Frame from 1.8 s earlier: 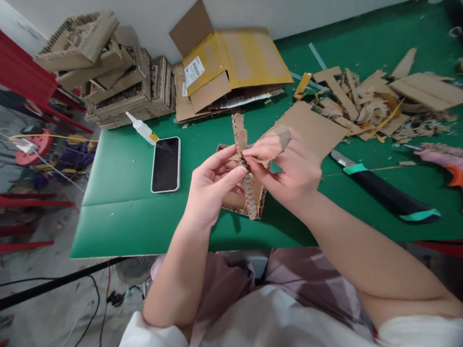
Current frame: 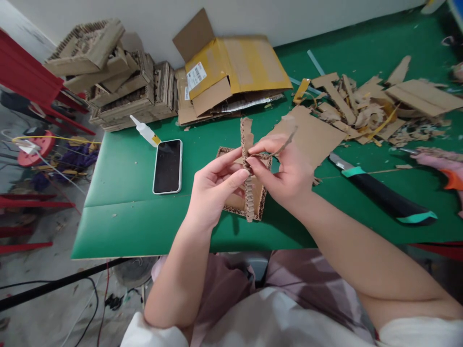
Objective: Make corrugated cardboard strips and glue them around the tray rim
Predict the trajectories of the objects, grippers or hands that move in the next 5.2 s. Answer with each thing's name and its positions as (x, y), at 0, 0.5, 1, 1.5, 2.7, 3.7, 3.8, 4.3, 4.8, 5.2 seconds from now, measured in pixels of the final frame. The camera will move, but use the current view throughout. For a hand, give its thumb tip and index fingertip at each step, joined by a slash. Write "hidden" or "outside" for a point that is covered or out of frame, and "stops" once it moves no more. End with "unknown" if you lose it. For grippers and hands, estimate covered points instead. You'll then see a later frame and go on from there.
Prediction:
thin brown paper liner strip: (279, 149) (274, 157) (284, 176) (282, 169) (284, 166) (289, 160) (288, 161) (289, 160) (288, 164) (287, 164)

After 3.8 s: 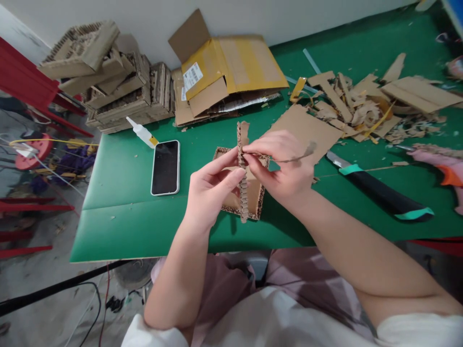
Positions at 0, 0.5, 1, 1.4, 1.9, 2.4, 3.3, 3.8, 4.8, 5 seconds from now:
right hand: (247, 157)/(242, 154) (247, 155)/(243, 157) (247, 157)/(241, 153) (247, 154)/(242, 155) (248, 152)/(245, 156) (245, 154)/(240, 153) (248, 152)/(242, 154) stops

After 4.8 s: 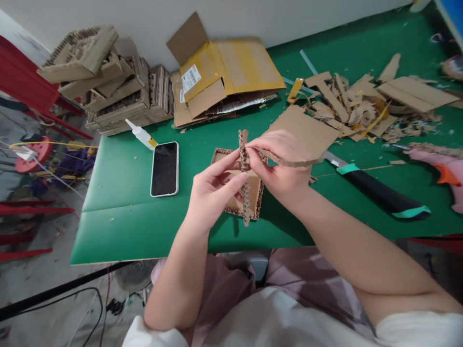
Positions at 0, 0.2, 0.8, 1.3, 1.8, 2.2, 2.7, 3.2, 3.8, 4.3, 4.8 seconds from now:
corrugated cardboard strip: (245, 177) (244, 177) (244, 178) (245, 178) (245, 178) (245, 180) (236, 167) (224, 162) (220, 166) (248, 110) (266, 98)
thin brown paper liner strip: (288, 163) (286, 166) (290, 159) (291, 164) (292, 167) (294, 165) (311, 151) (251, 123) (231, 150) stops
square cardboard tray: (238, 184) (238, 184) (238, 184) (238, 184) (238, 184) (238, 184) (238, 184) (238, 184) (238, 184) (238, 184) (182, 166)
left hand: (249, 175)/(242, 149) (248, 175)/(243, 149) (249, 175)/(243, 149) (250, 176)/(245, 151) (250, 176)/(245, 150) (251, 176)/(246, 150) (236, 170)/(238, 149) (224, 166)/(224, 153) (212, 172)/(214, 165) (207, 175)/(198, 161) (162, 176)/(155, 164)
right hand: (248, 149)/(242, 151) (247, 152)/(238, 149) (248, 150)/(240, 148) (249, 147)/(243, 148) (251, 146)/(243, 146) (254, 145)/(244, 143) (272, 127)/(259, 120) (266, 130)/(263, 111) (236, 157)/(244, 153) (266, 122)/(270, 115) (271, 129)/(267, 116)

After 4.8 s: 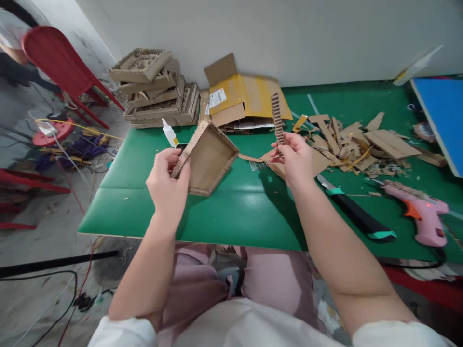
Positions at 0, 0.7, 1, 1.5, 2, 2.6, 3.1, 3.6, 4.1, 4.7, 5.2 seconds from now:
corrugated cardboard strip: (278, 123) (208, 196) (240, 141) (224, 183) (252, 148) (231, 172) (234, 169) (239, 170) (243, 170) stops
square cardboard tray: (206, 159) (91, 106) (66, 102) (162, 115) (222, 169) (233, 181) stops
left hand: (188, 164)/(185, 154) (108, 150)/(54, 136) (93, 152)/(35, 140) (136, 143)/(113, 126) (202, 166)/(204, 149) (227, 175)/(232, 167) (224, 172)/(226, 165) (239, 173)/(244, 167) (240, 172)/(244, 169) (242, 174)/(245, 166) (243, 174)/(248, 167)
right hand: (277, 147)/(276, 136) (213, 200)/(220, 205) (231, 155)/(231, 159) (225, 176)/(229, 183) (259, 156)/(258, 157) (248, 172)/(244, 170) (250, 170)/(251, 164) (248, 171)/(247, 168) (263, 160)/(262, 162) (251, 173)/(250, 161) (253, 170)/(257, 165)

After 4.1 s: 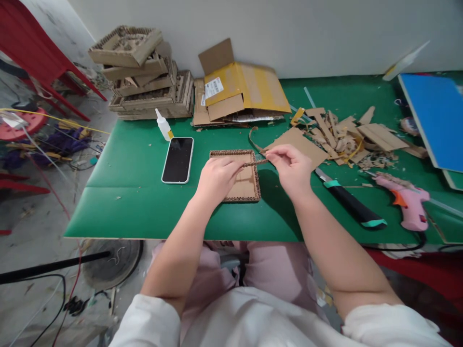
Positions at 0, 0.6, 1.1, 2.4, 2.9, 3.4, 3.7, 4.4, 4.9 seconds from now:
corrugated cardboard strip: (245, 165) (248, 165) (247, 163) (246, 156) (247, 158) (262, 152) (254, 144) (244, 147) (235, 150)
left hand: (242, 166)/(245, 164) (244, 168)/(247, 160) (245, 168)/(249, 161) (232, 159)/(235, 154) (236, 158)/(237, 157) (246, 169)/(247, 163) (251, 167)/(244, 165) (255, 171)/(246, 169) (255, 169)/(247, 166)
right hand: (266, 154)/(265, 156) (254, 167)/(252, 156) (255, 164)/(259, 159) (264, 159)/(266, 155) (258, 162)/(256, 155) (271, 153)/(277, 133) (256, 164)/(251, 165) (256, 168)/(257, 171) (261, 164)/(261, 167)

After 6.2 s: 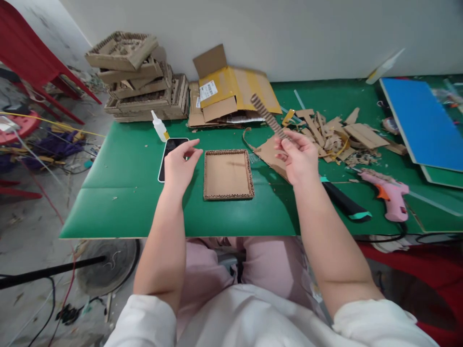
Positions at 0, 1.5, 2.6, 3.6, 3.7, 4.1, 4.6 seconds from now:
corrugated cardboard strip: (269, 119) (248, 140) (278, 123) stops
square cardboard tray: (228, 175) (221, 172) (223, 148) (220, 150) (222, 148) (225, 151) (225, 146)
left hand: (202, 151)/(202, 141) (195, 151)/(192, 148) (204, 160)/(215, 152) (206, 158)/(216, 155) (205, 156)/(214, 154) (212, 160)/(224, 159) (207, 157)/(215, 152)
right hand: (276, 141)/(278, 137) (269, 146)/(270, 144) (293, 136)/(291, 133) (292, 136)/(291, 133) stops

